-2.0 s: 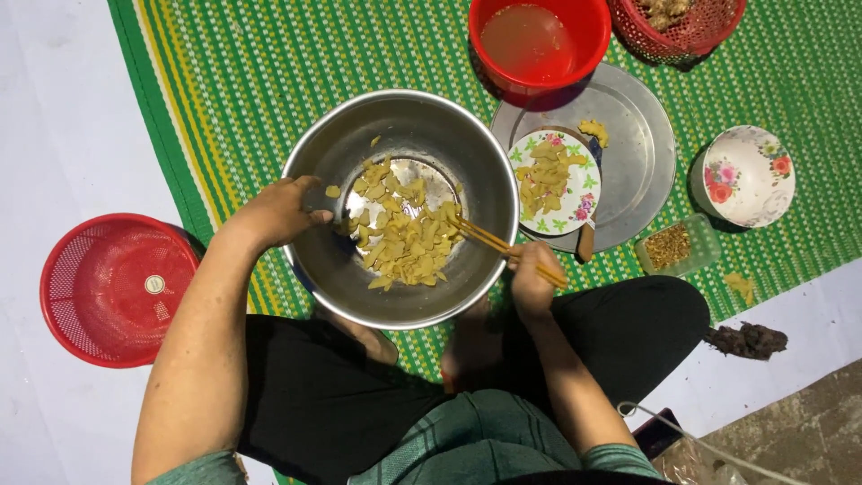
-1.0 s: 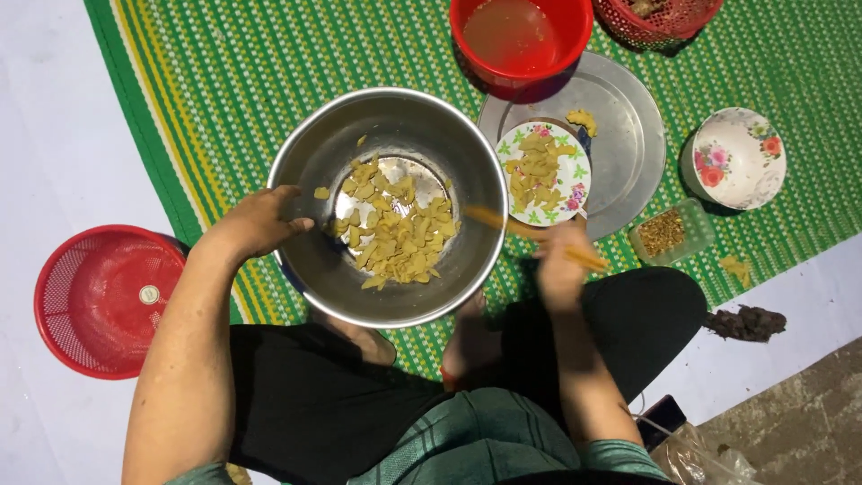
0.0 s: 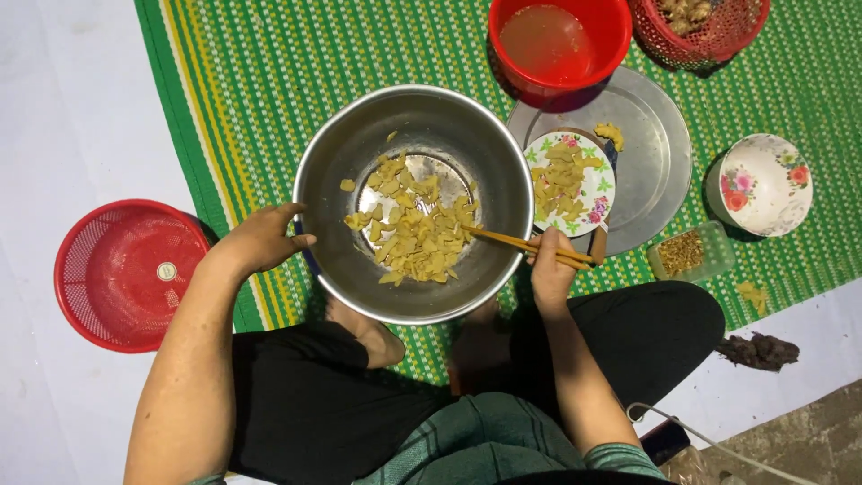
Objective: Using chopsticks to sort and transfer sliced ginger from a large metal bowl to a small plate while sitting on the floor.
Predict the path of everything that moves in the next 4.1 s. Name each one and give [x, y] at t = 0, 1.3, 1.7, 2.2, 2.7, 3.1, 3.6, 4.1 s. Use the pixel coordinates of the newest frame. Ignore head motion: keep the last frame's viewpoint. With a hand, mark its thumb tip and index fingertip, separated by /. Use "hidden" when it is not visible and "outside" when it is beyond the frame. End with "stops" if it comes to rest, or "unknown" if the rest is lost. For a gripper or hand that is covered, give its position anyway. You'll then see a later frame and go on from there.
pair of wooden chopsticks: [528, 245] [634, 219] [434, 184] [446, 177] [464, 188] [473, 205] [445, 226] [461, 224]
heap of yellow ginger slices: [418, 230] [433, 233] [433, 233] [433, 233] [433, 233] [440, 227] [449, 228] [453, 226]
left hand: [310, 236]/[296, 209] [316, 237]/[305, 212] [333, 244]/[322, 213] [354, 248]/[346, 219] [374, 267]/[372, 231] [373, 265]/[370, 228] stops
right hand: [554, 228]/[533, 244] [688, 210]/[648, 218] [433, 177]/[428, 184] [449, 166]/[446, 180] [469, 178]/[460, 190] [465, 190]/[458, 204] [442, 217]/[437, 224] [459, 221]/[455, 225]

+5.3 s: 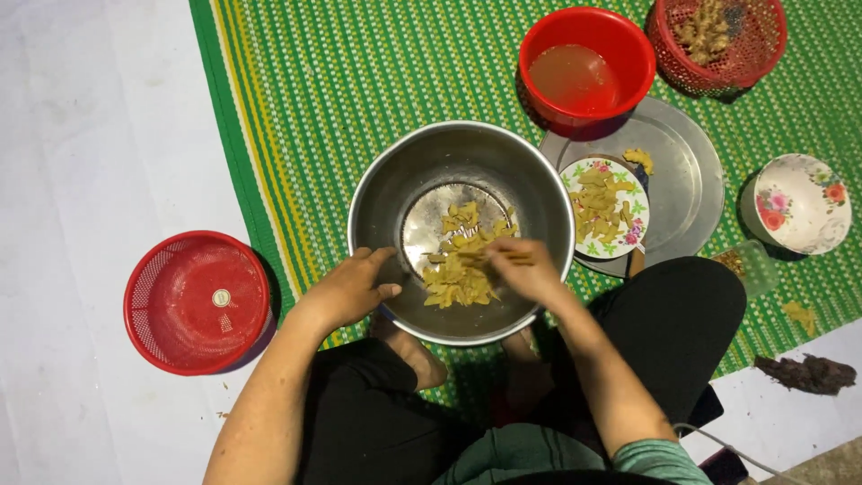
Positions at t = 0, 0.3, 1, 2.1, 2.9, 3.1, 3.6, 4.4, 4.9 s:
pair of wooden chopsticks: [493, 256] [494, 224] [533, 267] [534, 284] [513, 282] [499, 268] [508, 278] [497, 276] [567, 260]
heap of yellow ginger slices: [462, 259] [464, 260] [455, 268] [451, 271] stops
left hand: [396, 287]/[388, 254] [389, 284]/[382, 252] [375, 275]/[365, 244] [376, 269]/[367, 238] [372, 273]/[364, 243] [369, 274]/[361, 245] [367, 275]/[361, 244] [365, 277]/[359, 246] [361, 277]/[352, 250]
right hand: [485, 260]/[481, 260] [486, 223]/[482, 221] [518, 253]/[518, 262] [516, 277]/[517, 283] [499, 270]/[499, 280] [487, 257]/[489, 265] [497, 263]/[499, 282] [482, 268]/[487, 281] [595, 238]/[575, 250]

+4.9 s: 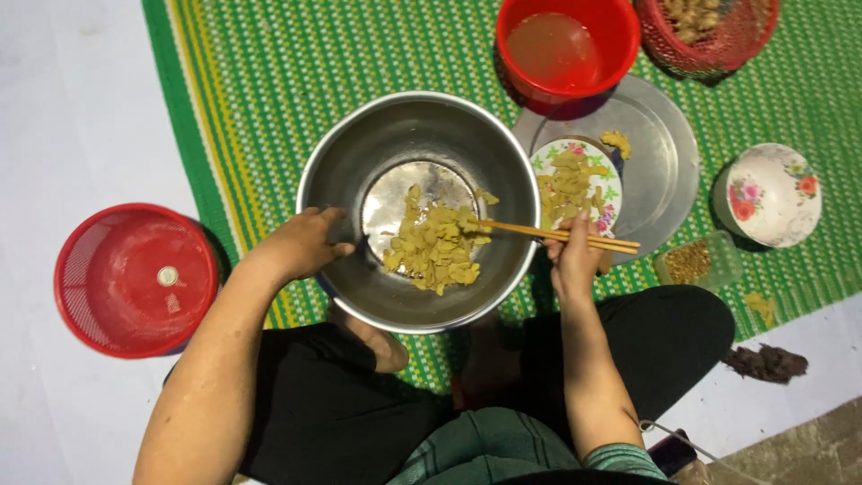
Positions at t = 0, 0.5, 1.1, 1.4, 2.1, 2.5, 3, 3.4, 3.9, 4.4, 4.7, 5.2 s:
pair of wooden chopsticks: [559, 236] [663, 225] [582, 233] [491, 242] [494, 243] [499, 237] [614, 221] [608, 209] [627, 209] [474, 250] [483, 219] [493, 253]
left hand: [348, 248]/[338, 220] [338, 246]/[328, 218] [338, 244]/[328, 217] [344, 253]/[334, 222] [331, 254]/[320, 225] [331, 236]/[322, 217] [335, 236]/[338, 199] [343, 242]/[340, 218] [347, 241]/[342, 217] [346, 226]/[356, 204] [340, 233]/[339, 207] [343, 235]/[343, 210]
right hand: [588, 214]/[567, 226] [701, 222]/[683, 222] [599, 215]/[582, 227] [476, 237]/[478, 244] [474, 239]/[478, 247] [498, 223]/[495, 240] [668, 209]/[631, 218] [650, 212]/[621, 206] [676, 194]/[629, 201] [466, 243]/[460, 252] [472, 211]/[472, 221] [481, 243]/[484, 259]

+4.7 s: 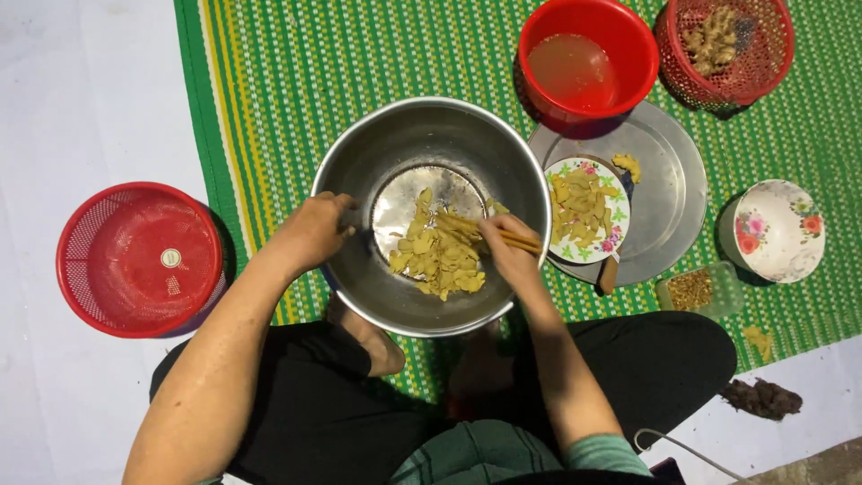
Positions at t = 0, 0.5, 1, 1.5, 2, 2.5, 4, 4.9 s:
pair of wooden chopsticks: [492, 232] [500, 267] [529, 275] [517, 279] [576, 263] [611, 237] [532, 266] [551, 258]
left hand: [350, 233]/[351, 207] [352, 236]/[354, 210] [356, 243]/[356, 216] [357, 245]/[357, 218] [353, 245]/[354, 220] [353, 243]/[352, 217] [350, 249]/[348, 223] [335, 255]/[334, 230]
right hand: [482, 223]/[480, 232] [489, 255]/[491, 271] [541, 253]/[524, 271] [523, 255]/[511, 271] [620, 240]/[587, 257] [653, 240]/[624, 236] [524, 253]/[527, 269] [577, 234]/[554, 252]

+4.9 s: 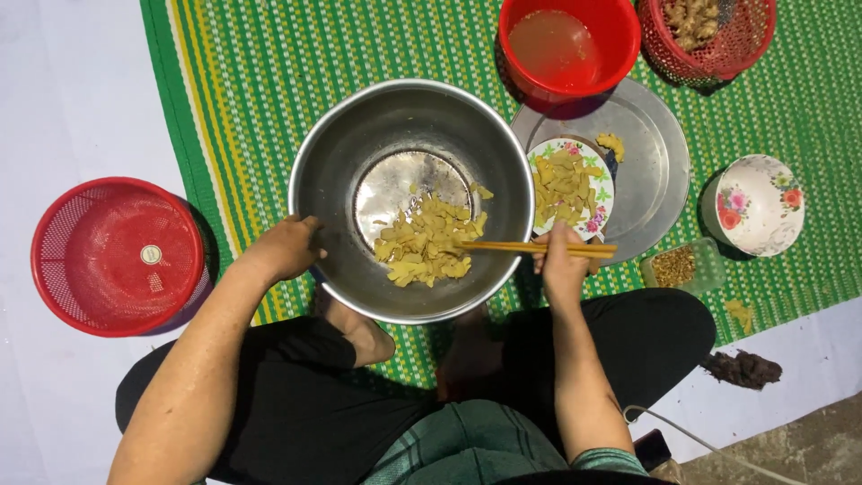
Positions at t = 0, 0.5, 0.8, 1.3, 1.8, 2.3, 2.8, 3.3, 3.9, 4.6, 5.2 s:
pair of wooden chopsticks: [537, 248] [638, 220] [606, 224] [568, 247] [478, 270] [458, 263] [454, 261] [454, 261] [649, 251] [615, 245] [513, 250]
left hand: [318, 252]/[317, 226] [321, 247]/[314, 221] [322, 243]/[318, 218] [311, 243]/[300, 210] [311, 247]/[305, 220] [302, 239]/[303, 221] [301, 237]/[303, 221] [301, 235]/[304, 219] [312, 246]/[301, 219] [310, 246]/[298, 221] [310, 248]/[298, 226]
right hand: [562, 223]/[540, 242] [687, 209]/[652, 215] [628, 206]/[614, 216] [590, 227]/[569, 240] [476, 253]/[480, 278] [451, 253]/[455, 274] [445, 259]/[445, 270] [456, 255]/[452, 264] [702, 243]/[664, 246] [677, 232]/[629, 244] [538, 230]/[516, 246]

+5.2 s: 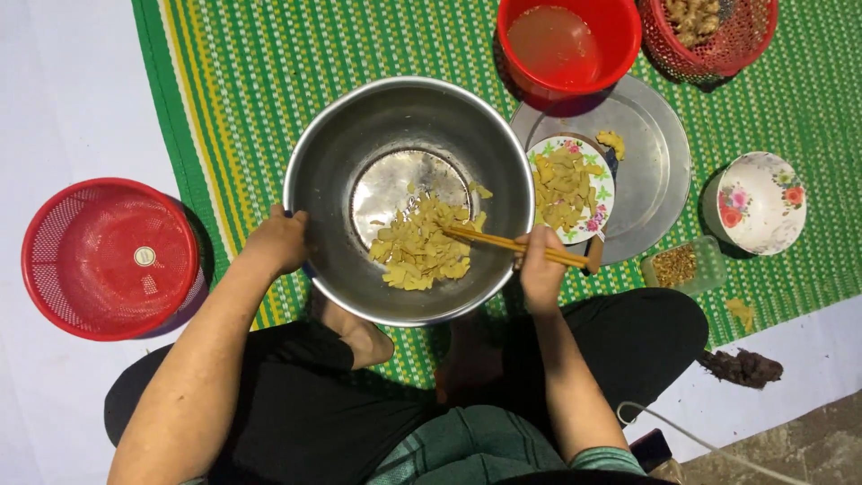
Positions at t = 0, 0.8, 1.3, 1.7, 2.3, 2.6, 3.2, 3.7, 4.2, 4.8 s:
pair of wooden chopsticks: [516, 245] [672, 232] [653, 217] [554, 211] [518, 209] [481, 210] [425, 251] [461, 237] [467, 262] [501, 252]
heap of yellow ginger slices: [424, 242] [426, 236] [426, 236] [426, 236] [426, 236] [425, 240] [424, 236] [432, 235] [437, 228] [437, 229]
right hand: [541, 225]/[519, 241] [727, 223]/[687, 228] [677, 199]/[659, 211] [576, 203]/[564, 209] [516, 198]/[513, 208] [475, 205]/[476, 208] [414, 249]/[415, 256] [452, 227]/[451, 235] [460, 259]/[459, 263] [499, 237]/[496, 254]

